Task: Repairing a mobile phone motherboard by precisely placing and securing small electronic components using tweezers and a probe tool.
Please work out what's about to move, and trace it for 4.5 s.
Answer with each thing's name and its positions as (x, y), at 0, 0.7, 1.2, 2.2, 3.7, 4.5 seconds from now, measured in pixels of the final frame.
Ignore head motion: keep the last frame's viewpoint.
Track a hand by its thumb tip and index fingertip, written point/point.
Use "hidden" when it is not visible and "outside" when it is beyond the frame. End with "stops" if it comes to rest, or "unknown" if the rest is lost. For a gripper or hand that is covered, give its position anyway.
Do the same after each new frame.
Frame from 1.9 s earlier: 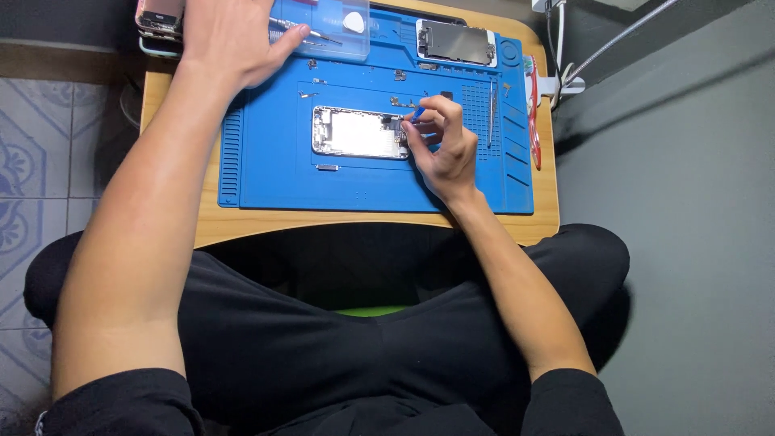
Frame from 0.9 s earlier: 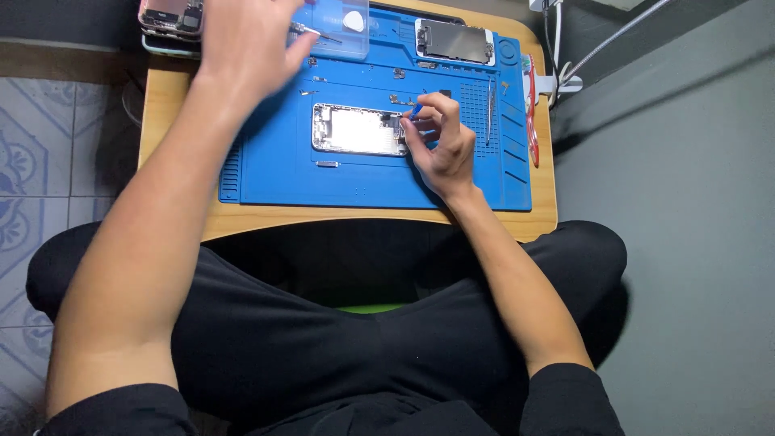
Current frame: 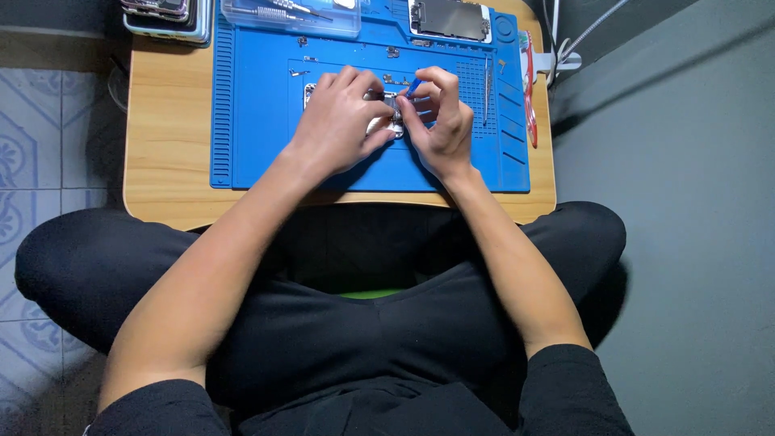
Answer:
right hand: (401, 98)/(421, 72) (396, 98)/(415, 79) (403, 94)/(411, 79) (406, 91)/(411, 77) (415, 95)/(407, 67) (405, 99)/(410, 61)

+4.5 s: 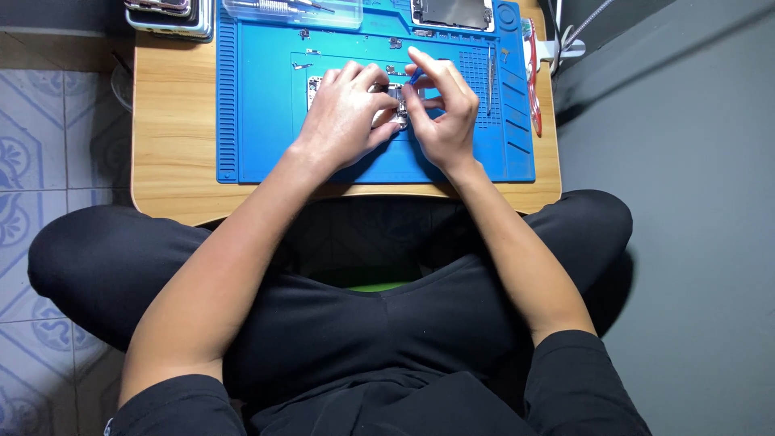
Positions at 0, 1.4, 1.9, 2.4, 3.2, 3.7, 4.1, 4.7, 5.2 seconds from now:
blue-handled precision screwdriver: (414, 76) (422, 70) (421, 69) (420, 71) (422, 70) (423, 70) (437, 67) (451, 59) (461, 31)
left hand: (396, 122)/(389, 107) (393, 112)/(390, 99) (394, 113)/(389, 98) (394, 114)/(389, 100) (394, 114)/(390, 99) (394, 113)/(390, 100) (403, 106)/(401, 99) (402, 100)/(394, 101) (407, 98)/(402, 99)
right hand: (405, 87)/(410, 47) (409, 81)/(421, 44) (406, 82)/(419, 41) (409, 78)/(414, 46) (409, 77)/(417, 41) (412, 80)/(421, 42) (424, 77)/(443, 36) (438, 68)/(463, 28) (439, 28)/(448, 25)

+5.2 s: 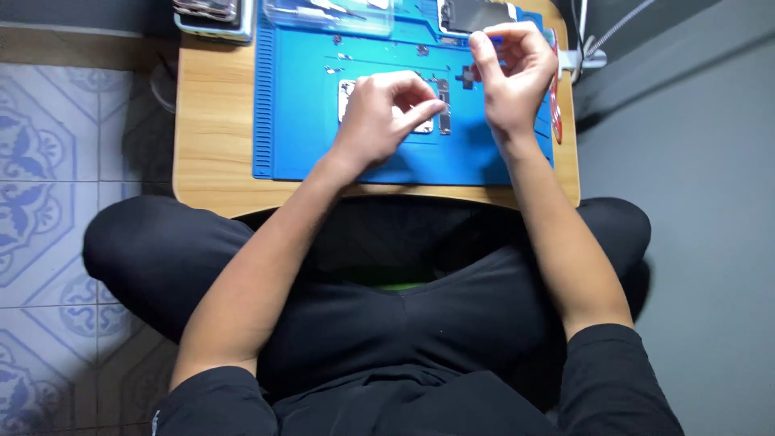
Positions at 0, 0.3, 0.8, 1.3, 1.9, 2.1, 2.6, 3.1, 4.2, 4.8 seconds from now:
blue-handled precision screwdriver: (495, 42) (391, 4) outside stops
metal tweezers: (516, 85) (516, 85) (516, 85) hidden hidden hidden (524, 64) (548, 55) (525, 66) (524, 67)
left hand: (440, 107)/(434, 108) (432, 98)/(429, 99) (432, 87)/(432, 81) (426, 77)/(434, 74) (437, 95)/(433, 92) (431, 94)/(429, 87) (440, 94)/(434, 60) (448, 90)/(453, 58) (459, 104)/(469, 68) (456, 105)/(468, 69)
right hand: (476, 39)/(485, 37) (390, 10)/(390, 3) outside outside (520, 76)/(524, 57) (529, 67)/(523, 60) (551, 62)/(547, 32) (531, 66)/(522, 58) (510, 67)/(498, 70) (509, 70)/(499, 71)

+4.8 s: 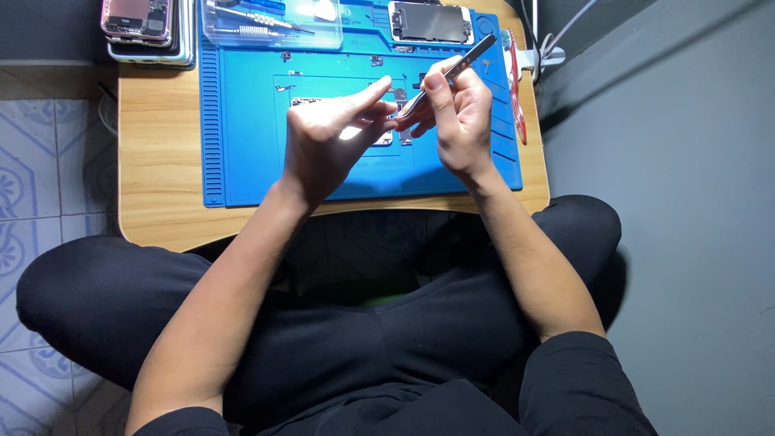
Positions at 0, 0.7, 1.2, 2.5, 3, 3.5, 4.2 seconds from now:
metal tweezers: (448, 75) (447, 76) (418, 141) (417, 139) (461, 56) (472, 64) (454, 76)
left hand: (387, 117)/(389, 82) (389, 120)/(393, 88) (344, 96)/(353, 67) (357, 116)/(348, 100) (370, 130)/(370, 95) (371, 131)/(369, 108) (372, 133)/(367, 113)
right hand: (431, 79)/(426, 80) (428, 81)/(423, 85) (399, 143)/(403, 143) (394, 134)/(396, 133) (472, 64)/(469, 56) (478, 62)/(476, 45) (463, 58)/(462, 44)

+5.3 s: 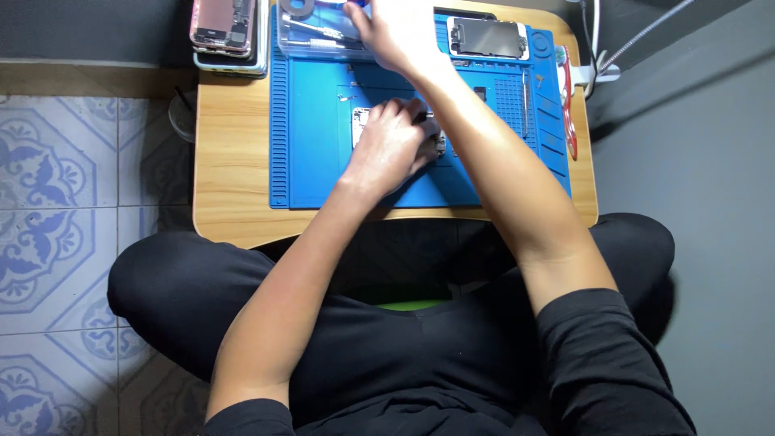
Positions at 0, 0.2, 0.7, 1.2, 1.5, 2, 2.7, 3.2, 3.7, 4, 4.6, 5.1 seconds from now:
blue-handled precision screwdriver: (355, 4) (410, 10) (516, 97) (507, 116) (472, 111) (463, 113) (461, 116) (464, 116) stops
right hand: (348, 2)/(364, 1) (392, 13)/(409, 14) (502, 102)/(526, 77) (495, 129)/(515, 100) (460, 121)/(488, 94) (454, 121)/(473, 99) (449, 123)/(464, 108) (448, 121)/(462, 109) (454, 119)/(458, 103) stops

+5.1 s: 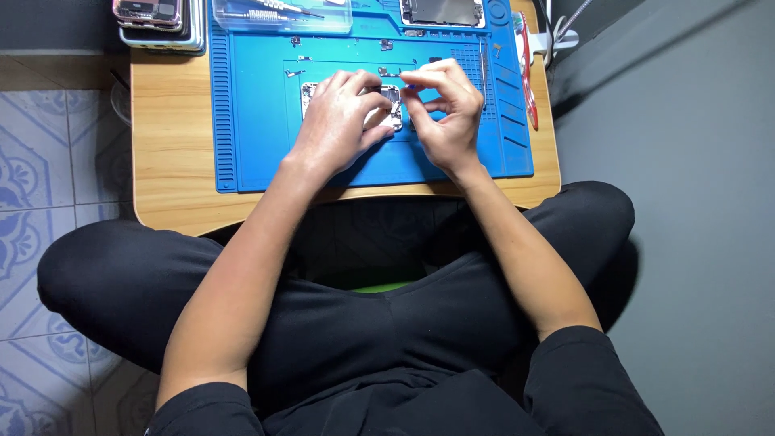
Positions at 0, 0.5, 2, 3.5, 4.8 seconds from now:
blue-handled precision screwdriver: (411, 87) (413, 81) (445, 71) outside outside
metal tweezers: (483, 70) (483, 70) (483, 70) (483, 70) (470, 82)
left hand: (387, 129)/(384, 109) (388, 129)/(383, 108) (405, 112)/(400, 109) (364, 97)/(363, 90) (371, 97)/(370, 86)
right hand: (401, 93)/(401, 76) (411, 92)/(409, 53) (426, 84)/(457, 39) outside (473, 69)/(474, 64)

